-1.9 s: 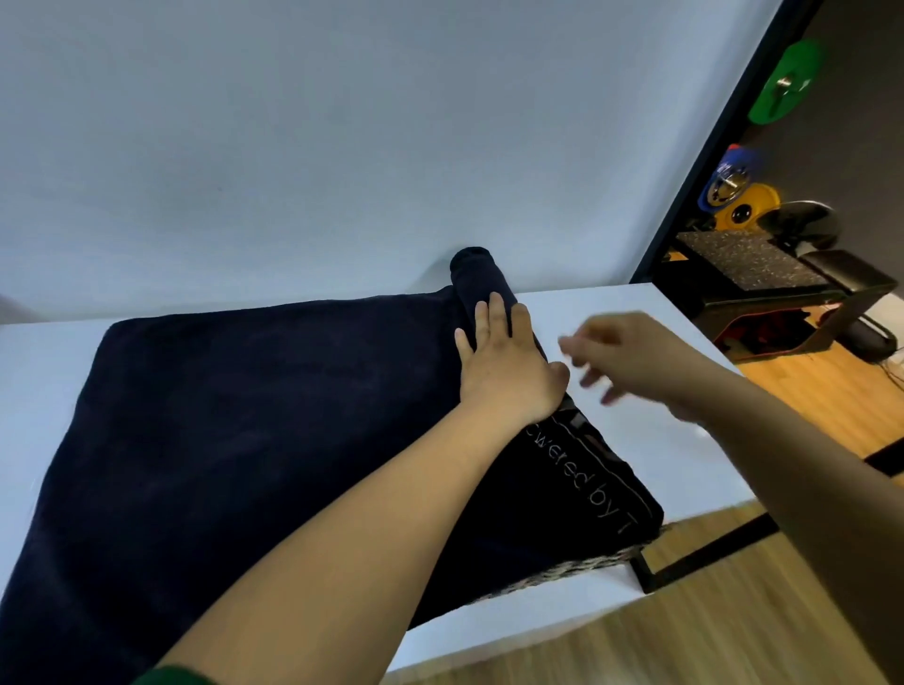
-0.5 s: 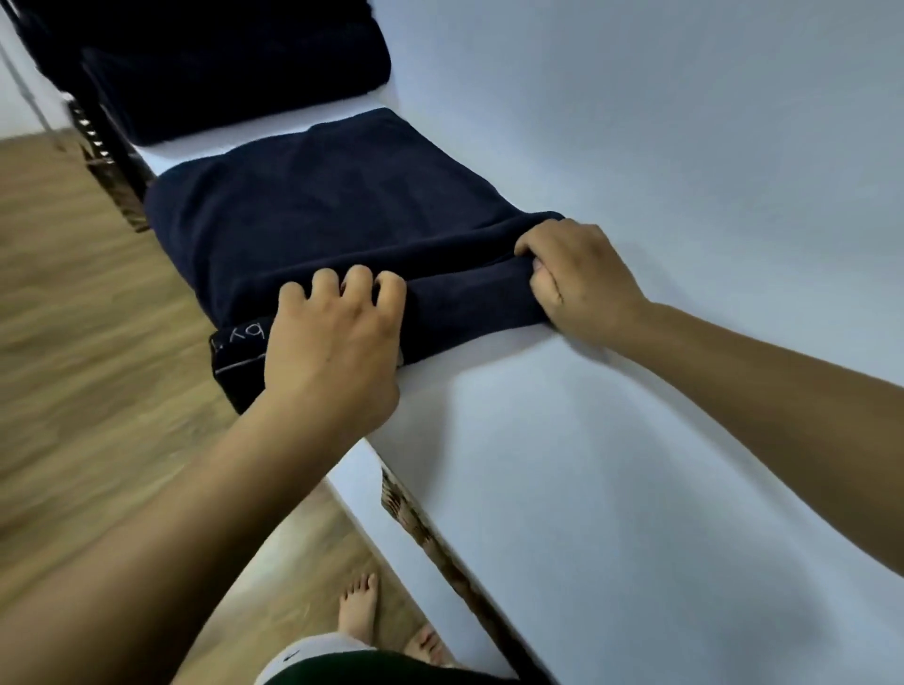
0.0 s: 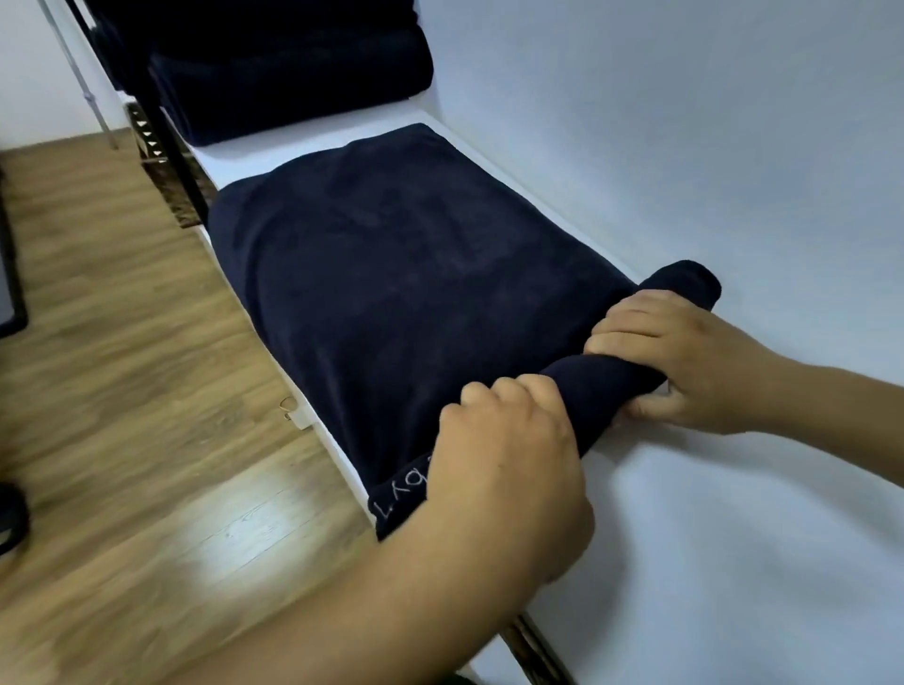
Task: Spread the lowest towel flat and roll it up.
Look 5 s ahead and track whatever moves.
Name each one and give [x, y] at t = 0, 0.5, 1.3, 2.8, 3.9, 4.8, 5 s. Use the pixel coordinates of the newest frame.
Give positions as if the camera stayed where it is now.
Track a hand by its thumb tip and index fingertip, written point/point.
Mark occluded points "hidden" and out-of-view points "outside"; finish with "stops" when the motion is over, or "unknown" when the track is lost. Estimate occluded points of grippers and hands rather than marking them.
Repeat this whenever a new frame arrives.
navy towel with white lettering: [431, 318] [435, 314] [425, 291] [414, 263] [425, 250] [412, 238] [405, 231]
left hand: [540, 443]/[521, 388] [562, 467]/[496, 397] [550, 396]/[498, 315] [485, 356]/[435, 320] [473, 316]/[420, 279] [424, 288]/[368, 204] [429, 269]/[371, 193]
right hand: [599, 403]/[582, 359] [578, 395]/[591, 355] [545, 395]/[536, 315] [553, 327]/[508, 287] [499, 323]/[482, 238] [464, 278]/[468, 200] [462, 278]/[464, 198]

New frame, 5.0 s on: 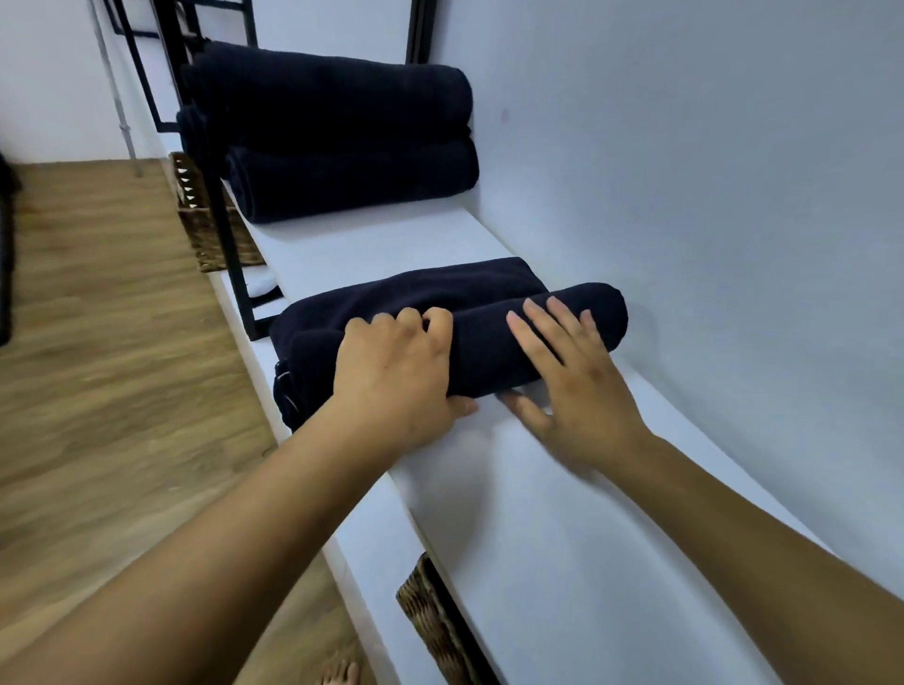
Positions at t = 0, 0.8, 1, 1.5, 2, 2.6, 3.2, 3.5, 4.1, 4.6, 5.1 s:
navy towel with white lettering: [459, 343] [443, 323] [444, 327] [452, 302] [458, 309] [485, 320] [492, 314] [494, 316] [503, 328] [542, 374] [530, 377]
left hand: [483, 389]/[434, 308] [443, 366]/[411, 276] [430, 373]/[404, 298] [442, 351]/[419, 285] [404, 336]/[436, 254] [479, 358]/[480, 283] [442, 344]/[437, 253] [422, 355]/[455, 249] [434, 342]/[476, 298] [481, 395]/[490, 338] [459, 317]/[430, 256]
right hand: [505, 390]/[515, 317] [483, 363]/[467, 310] [480, 362]/[468, 335] [502, 358]/[488, 284] [518, 345]/[506, 327] [523, 340]/[518, 287] [546, 364]/[528, 291] [572, 373]/[555, 317] [528, 403]/[529, 304] [582, 408]/[544, 349] [493, 381]/[504, 362]

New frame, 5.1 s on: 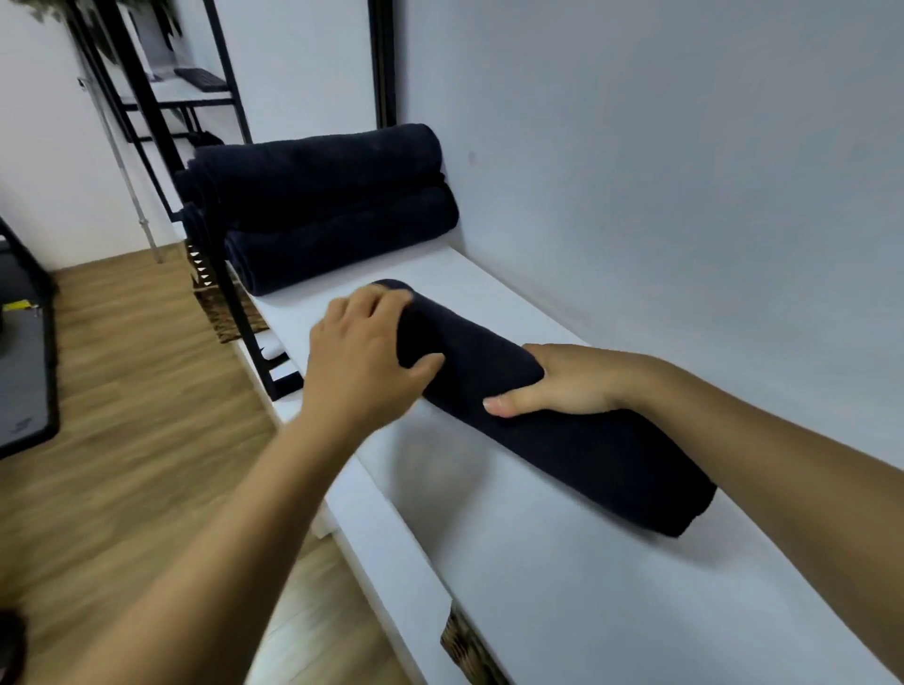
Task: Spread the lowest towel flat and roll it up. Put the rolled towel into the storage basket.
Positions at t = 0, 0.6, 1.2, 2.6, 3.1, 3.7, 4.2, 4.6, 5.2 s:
navy towel with white lettering: [523, 403] [369, 422] outside [66, 256] [205, 222] [271, 263] [278, 271] [261, 254] [255, 262]
left hand: [446, 357]/[411, 303] [338, 379]/[365, 394] outside [30, 258]/[44, 235] [149, 217]/[169, 206] [214, 265]/[242, 260] [230, 274]/[261, 262] [221, 251]/[246, 236] [143, 216]/[170, 189]
right hand: [484, 413]/[498, 391] [337, 355]/[348, 389] outside [66, 219]/[105, 236] [207, 202]/[243, 224] [263, 245]/[297, 276] [278, 260]/[295, 258] [267, 244]/[287, 237] [161, 212]/[189, 198]

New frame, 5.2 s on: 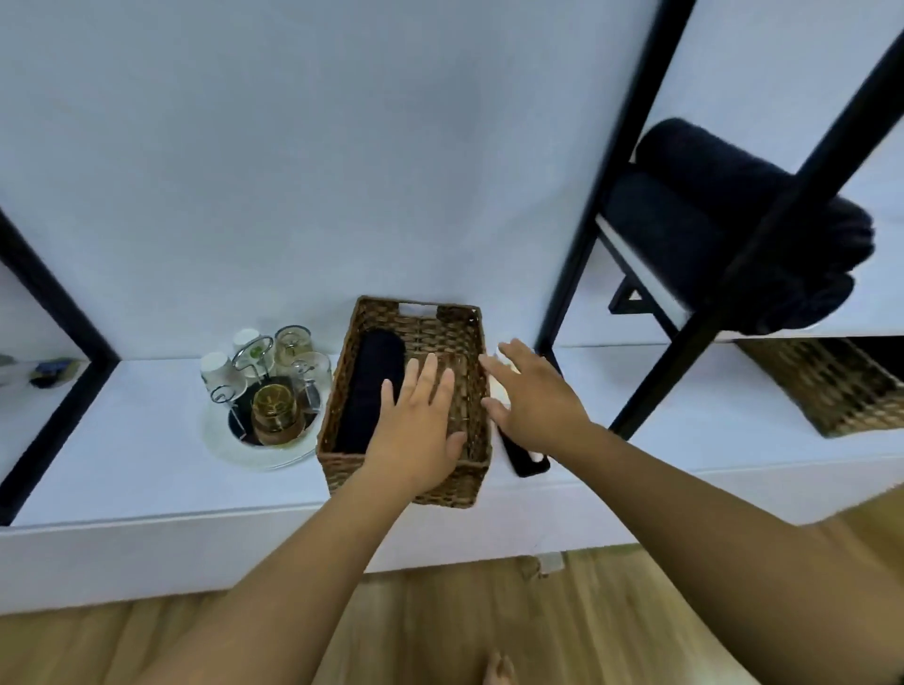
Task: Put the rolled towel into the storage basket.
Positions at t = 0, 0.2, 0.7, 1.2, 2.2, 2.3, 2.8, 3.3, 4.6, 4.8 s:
rolled navy towel: [756, 191] [756, 191] [756, 191] [750, 201] [776, 206] [791, 203] outside outside [436, 364] [419, 376]
left hand: [465, 423]/[449, 360] [567, 407]/[553, 337] outside/[869, 267] [828, 184]/[747, 189] [841, 155]/[798, 185] [874, 147]/[813, 172] outside outside [399, 392]/[388, 379] [413, 403]/[403, 382]
right hand: [484, 394]/[483, 348] [579, 393]/[577, 344] [839, 362]/[828, 322] [861, 200]/[837, 202] [825, 165]/[806, 179] [843, 170]/[822, 180] outside outside/[851, 501] [424, 346]/[451, 347] [412, 363]/[440, 356]

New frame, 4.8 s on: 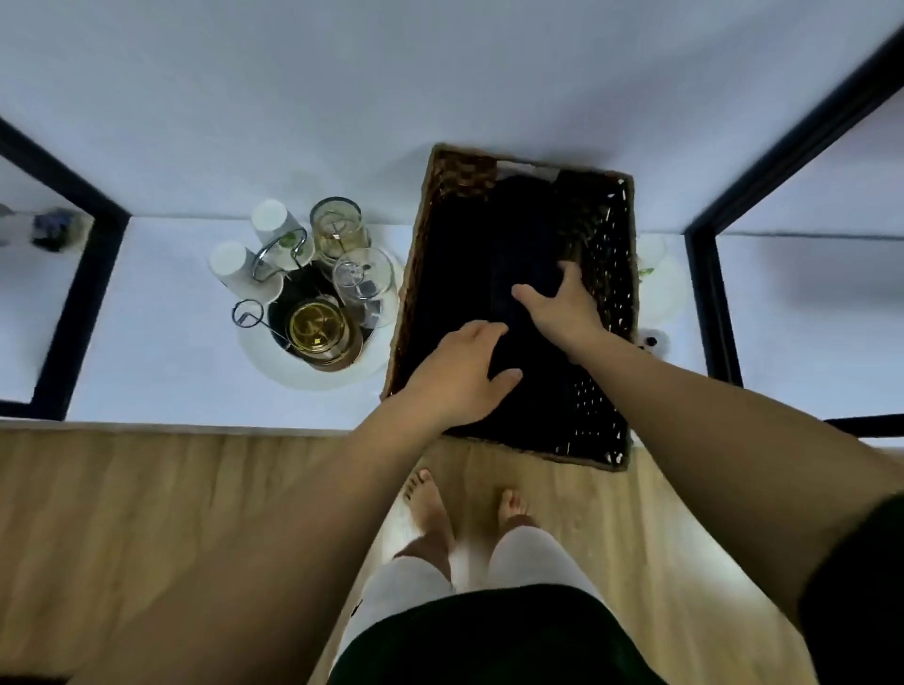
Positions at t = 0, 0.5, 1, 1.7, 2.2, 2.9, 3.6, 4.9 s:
left hand: [522, 367]/[504, 319] [491, 380]/[482, 312] [516, 382]/[509, 310] [485, 383]/[484, 350] [546, 445]/[514, 398] outside outside outside
right hand: [519, 280]/[557, 263] [492, 315]/[540, 294] [516, 267]/[544, 221] [518, 352]/[502, 297] [543, 463]/[536, 460] outside outside outside

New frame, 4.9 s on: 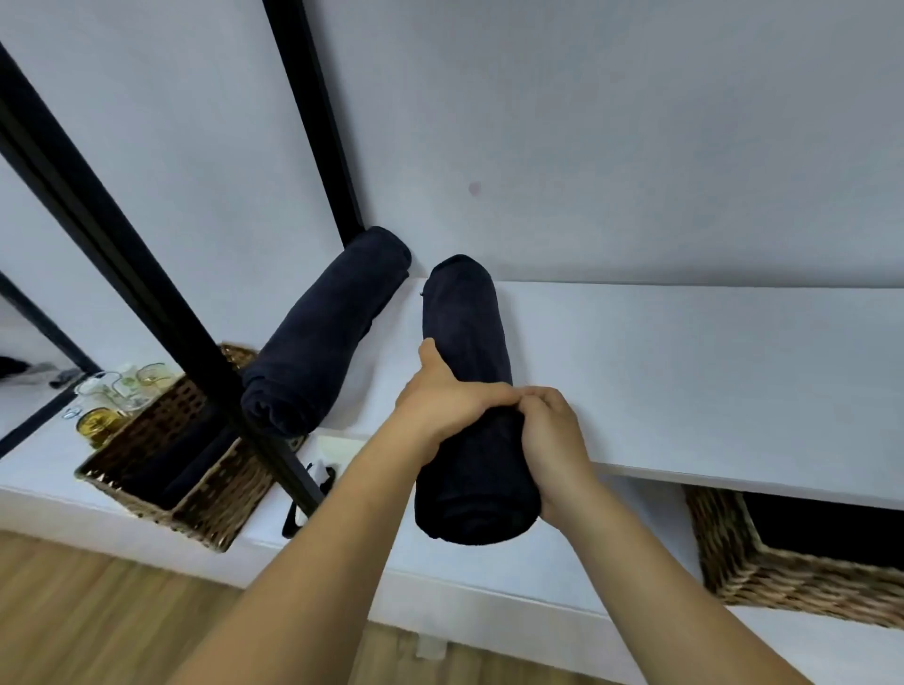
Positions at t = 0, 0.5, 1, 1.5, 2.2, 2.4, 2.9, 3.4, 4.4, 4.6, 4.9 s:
rolled navy towel: [470, 400] [307, 649] outside [53, 572] [175, 403] [183, 408] [187, 419] [188, 421] [184, 415] stops
left hand: [530, 396]/[448, 336] outside/[302, 526] outside outside/[34, 549] [118, 428]/[128, 413] [130, 443]/[147, 410] [130, 455]/[154, 408] [140, 444]/[158, 412] [107, 442]/[132, 423] [99, 463]/[132, 435] [109, 521]/[153, 463]
right hand: [518, 395]/[499, 389] [370, 580]/[327, 570] outside [22, 550]/[44, 561] [154, 405]/[194, 409] [156, 417]/[198, 417] [215, 358]/[248, 360] [210, 366]/[245, 361] [108, 426]/[112, 441] [118, 464]/[154, 454] [154, 539]/[208, 506]

